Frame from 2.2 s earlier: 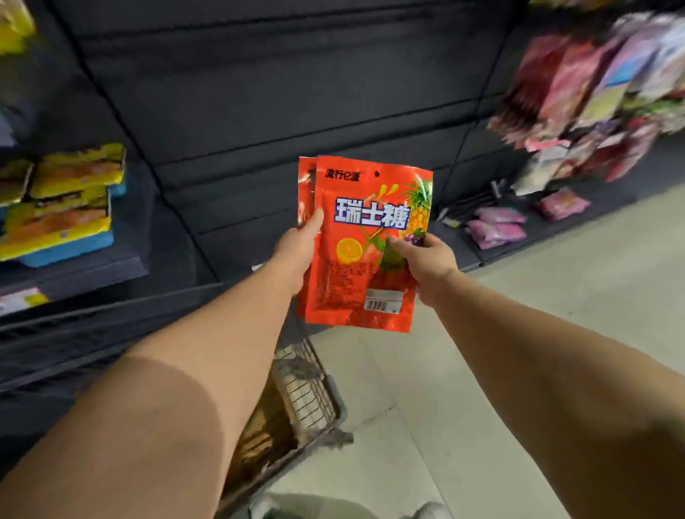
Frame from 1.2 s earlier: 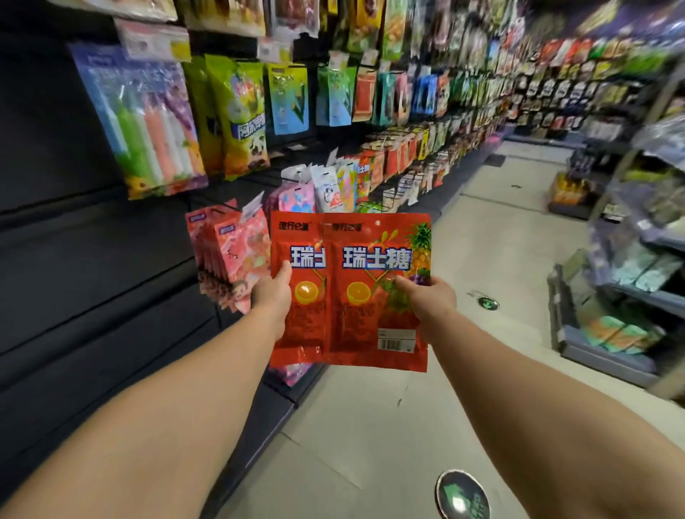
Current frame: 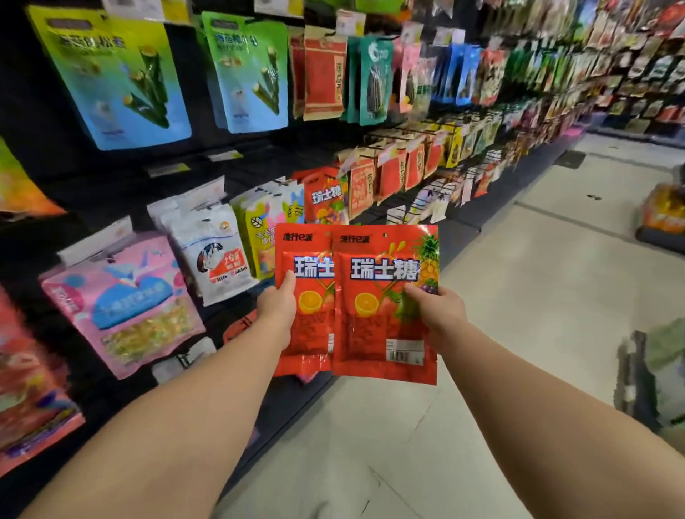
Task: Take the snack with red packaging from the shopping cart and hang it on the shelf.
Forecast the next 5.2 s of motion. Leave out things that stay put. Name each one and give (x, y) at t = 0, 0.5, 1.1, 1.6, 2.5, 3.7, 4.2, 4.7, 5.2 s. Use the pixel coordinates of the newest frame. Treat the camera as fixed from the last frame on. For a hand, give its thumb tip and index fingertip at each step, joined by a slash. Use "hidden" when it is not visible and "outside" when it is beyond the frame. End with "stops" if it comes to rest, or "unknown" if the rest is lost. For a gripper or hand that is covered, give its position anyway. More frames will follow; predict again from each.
red candy bag with barcode: (385, 303) (368, 243) (359, 226) (349, 221) (349, 208) hidden hidden hidden hidden
red candy bag with barcode: (307, 300) (313, 237) (336, 224) (336, 221) (356, 218) (354, 191) (351, 195) hidden hidden
left hand: (288, 268)/(299, 288) (294, 222)/(294, 236) (299, 228)/(295, 239) (293, 232)/(287, 245) (308, 238)/(315, 246) (329, 217)/(308, 237) (284, 281)/(248, 287) outside unknown
right hand: (399, 285)/(406, 288) (377, 231)/(380, 231) (364, 209)/(366, 218) (355, 194)/(353, 214) (350, 192)/(356, 209) (355, 205)/(363, 204) (291, 267)/(271, 253) outside unknown

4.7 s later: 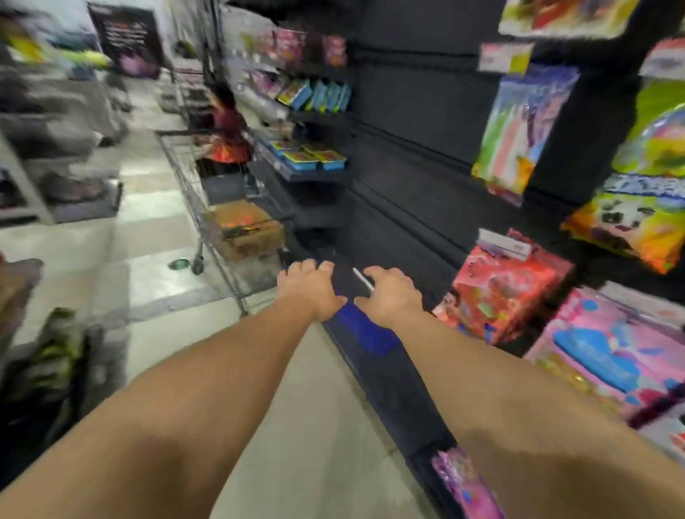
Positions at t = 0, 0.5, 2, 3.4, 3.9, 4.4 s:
red candy bag with clear window: hidden (237, 224) (237, 224) (236, 228) (238, 224) (256, 185)
red candy bag with clear window: hidden hidden hidden hidden (241, 214) (267, 175)
left hand: (348, 296)/(329, 264) (236, 239)/(216, 225) (213, 185)/(208, 180) (236, 225)/(234, 227) (236, 218)/(237, 223) (261, 180)/(265, 187)
right hand: (354, 297)/(367, 269) (240, 234)/(247, 217) (227, 179)/(237, 177) (234, 228)/(242, 239) (239, 224)/(243, 231) (257, 183)/(258, 190)

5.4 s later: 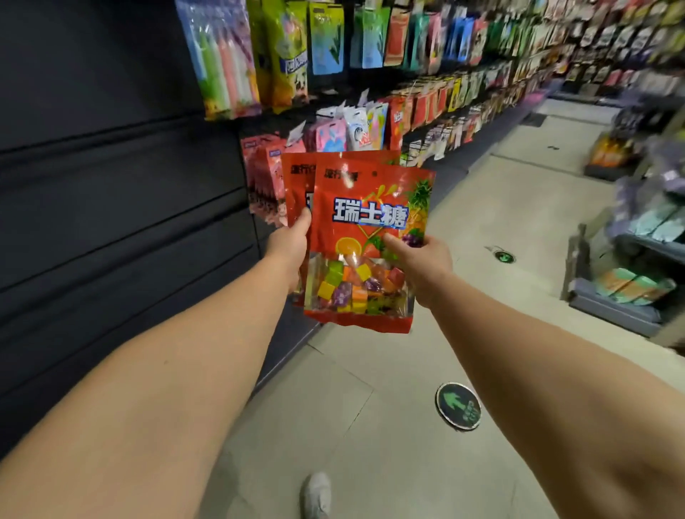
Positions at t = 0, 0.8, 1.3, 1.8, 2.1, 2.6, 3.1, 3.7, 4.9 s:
red candy bag with clear window: (367, 244) (471, 162) (477, 144) (444, 128) (422, 133) (407, 131) (409, 129) (408, 125) hidden
red candy bag with clear window: (299, 203) (442, 129) (458, 117) (421, 116) (404, 121) (397, 127) (405, 128) (408, 130) (417, 116)
left hand: (310, 207)/(317, 224) (445, 133)/(440, 155) (452, 120)/(446, 138) (410, 110)/(401, 127) (392, 115)/(382, 134) (382, 121)/(372, 147) (385, 126)/(387, 141) (387, 131)/(390, 141) (400, 115)/(395, 134)
right hand: (381, 236)/(389, 238) (480, 156)/(486, 157) (483, 137)/(485, 139) (448, 121)/(453, 122) (424, 120)/(425, 127) (408, 111)/(407, 127) (413, 109)/(407, 127) (412, 107)/(404, 125) (403, 111)/(401, 117)

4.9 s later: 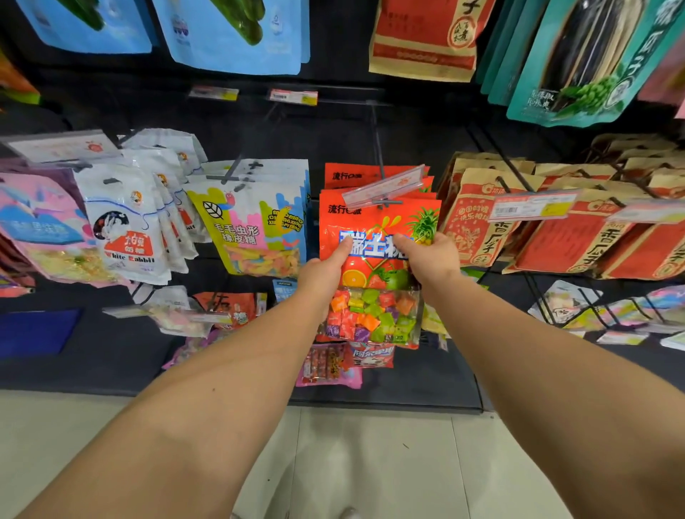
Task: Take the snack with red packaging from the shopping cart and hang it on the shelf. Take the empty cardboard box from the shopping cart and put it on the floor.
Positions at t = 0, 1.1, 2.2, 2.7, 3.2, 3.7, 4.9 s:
red candy bag with clear window: (375, 270) (364, 254) hidden hidden hidden hidden hidden
left hand: (355, 233)/(343, 264) (119, 310)/(86, 300) outside outside outside outside outside
right hand: (395, 227)/(429, 232) (126, 293)/(144, 261) outside outside outside outside outside

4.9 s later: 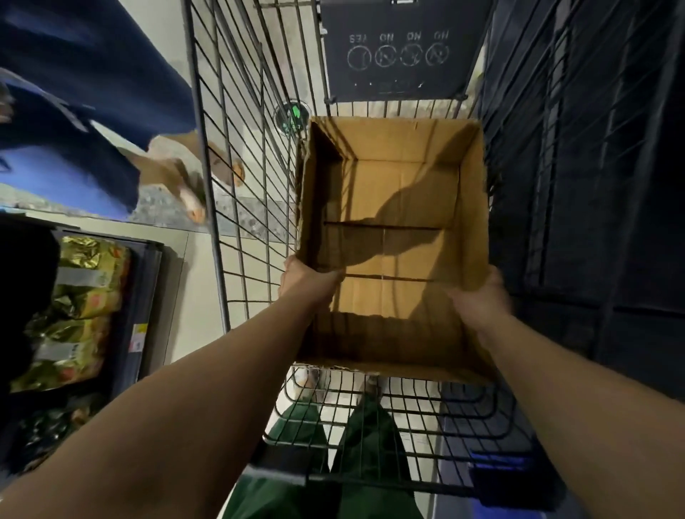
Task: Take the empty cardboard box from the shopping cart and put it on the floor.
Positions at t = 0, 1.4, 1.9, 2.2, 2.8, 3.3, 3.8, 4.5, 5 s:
open brown cardboard box: (394, 248) outside outside outside outside outside outside outside outside

